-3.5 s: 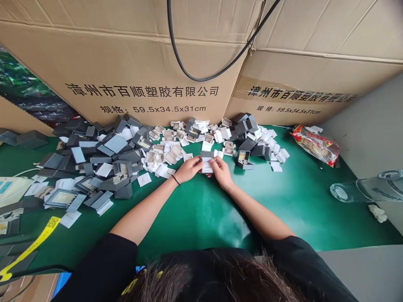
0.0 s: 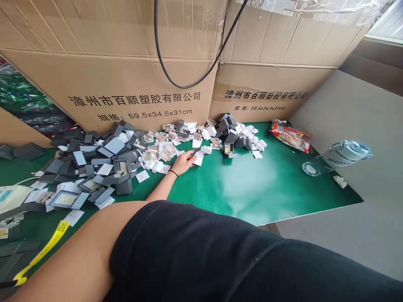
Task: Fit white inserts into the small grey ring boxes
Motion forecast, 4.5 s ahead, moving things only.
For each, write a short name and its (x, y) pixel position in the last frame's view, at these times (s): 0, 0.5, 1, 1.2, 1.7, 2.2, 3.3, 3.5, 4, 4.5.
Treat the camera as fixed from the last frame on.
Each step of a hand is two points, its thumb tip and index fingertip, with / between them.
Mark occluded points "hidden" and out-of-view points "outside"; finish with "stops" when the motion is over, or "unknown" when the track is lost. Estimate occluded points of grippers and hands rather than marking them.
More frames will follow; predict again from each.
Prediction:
small grey ring box: (198, 157) (198, 155) (189, 147) (186, 142) (195, 150) (197, 149) (198, 151) (198, 150) (195, 146) (244, 123)
left hand: (196, 156)/(195, 151) (197, 155)/(196, 152) (189, 149)/(188, 148) (187, 143)/(187, 145) (191, 149)/(192, 148) (194, 149)/(192, 147) (196, 155)/(198, 143) (195, 154)/(198, 141) (196, 152)/(194, 139) (239, 130)/(241, 122)

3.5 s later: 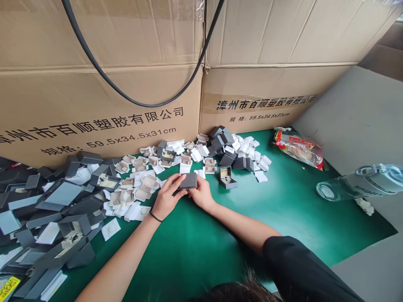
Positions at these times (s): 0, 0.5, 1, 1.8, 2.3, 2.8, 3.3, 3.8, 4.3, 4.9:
small grey ring box: (188, 181) (184, 178) (244, 142) (225, 142) stops
small grey ring box: hidden hidden hidden hidden (102, 178) (123, 191) (106, 210) (131, 197) (165, 184) (177, 186)
white ring box insert: hidden hidden hidden (164, 191) (164, 191) (164, 191) (166, 186) (175, 182) (184, 178) (179, 182)
left hand: (184, 190)/(185, 175) (183, 194)/(180, 174) (239, 154)/(242, 143) (114, 201)/(123, 191) (107, 179)/(107, 171) (111, 192)/(122, 188) (99, 195)/(114, 193) (130, 191)/(140, 190) (159, 180)/(164, 173) (171, 179)/(173, 169)
right hand: (188, 187)/(188, 184) (184, 190)/(182, 181) (252, 149)/(250, 138) (176, 198)/(189, 206) (178, 198)/(187, 205) (171, 184)/(166, 182) (161, 176)/(158, 175) (161, 186)/(163, 185) (190, 177)/(188, 176) (186, 178)/(183, 178)

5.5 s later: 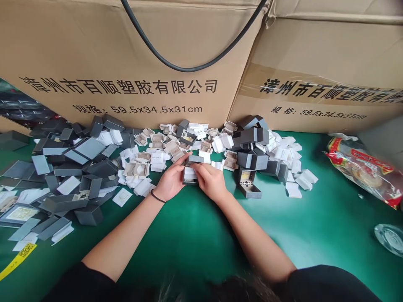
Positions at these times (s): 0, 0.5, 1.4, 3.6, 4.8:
small grey ring box: (192, 169) (194, 169) (186, 168) (166, 159) (181, 167)
white ring box insert: (190, 174) (190, 172) (185, 167) (166, 162) (191, 159)
left hand: (184, 166)/(191, 153) (192, 175)/(193, 158) (191, 173)/(186, 159) (173, 168)/(167, 151) (182, 166)/(188, 159)
right hand: (197, 170)/(191, 168) (197, 170)/(194, 169) (197, 172)/(187, 168) (194, 167)/(192, 159) (198, 164)/(195, 161)

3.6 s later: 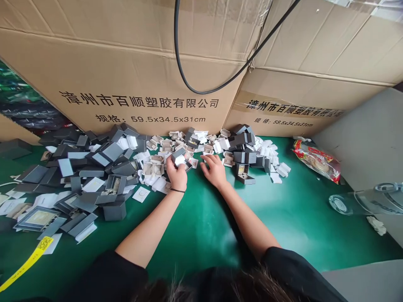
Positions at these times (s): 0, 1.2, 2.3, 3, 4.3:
small grey ring box: (179, 158) (193, 163) (200, 163) (203, 164) (195, 167)
white ring box insert: (180, 160) (201, 157) (200, 163) (202, 162) (195, 168)
left hand: (186, 165)/(179, 152) (194, 163)/(197, 157) (197, 161)/(201, 154) (199, 161)/(200, 155) (198, 159)/(200, 158)
right hand: (203, 163)/(200, 158) (207, 160)/(203, 159) (217, 155)/(212, 153) (210, 157)/(205, 157) (215, 155)/(211, 155)

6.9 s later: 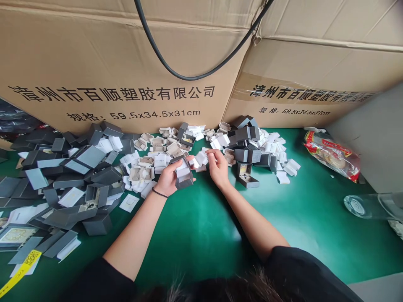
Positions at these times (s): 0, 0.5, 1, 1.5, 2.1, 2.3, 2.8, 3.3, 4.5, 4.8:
small grey ring box: (183, 172) (176, 169) (180, 170) (178, 168) (183, 169) (185, 170) (189, 173) (187, 173) (186, 172) (187, 163)
white ring box insert: (199, 158) (191, 164) (194, 159) (194, 158) (195, 154) (198, 155) (199, 156) (200, 159) (198, 159) (206, 152)
left hand: (182, 160)/(193, 158) (175, 157)/(186, 156) (179, 159)/(188, 155) (175, 155)/(184, 150) (181, 159)/(188, 157) (183, 160)/(190, 159) (188, 164)/(193, 160) (189, 166)/(193, 160) (187, 162)/(192, 158) (186, 162)/(183, 155)

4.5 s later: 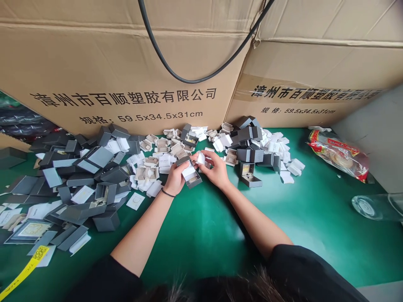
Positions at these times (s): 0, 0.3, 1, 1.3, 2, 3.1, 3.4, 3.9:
small grey ring box: (189, 171) (190, 163) (194, 163) stops
white ring box insert: (200, 159) (208, 152) (199, 159) (198, 160) (197, 162) (199, 161) stops
left hand: (190, 161)/(194, 158) (189, 161)/(187, 154) (194, 170)/(191, 150) (195, 169)/(191, 148) (195, 171)/(194, 151) stops
right hand: (201, 164)/(200, 152) (208, 158)/(210, 146) (200, 167)/(199, 154) (198, 167)/(196, 156) (199, 170)/(198, 161) (198, 168)/(198, 157) (198, 169)/(196, 160) (200, 170)/(197, 170)

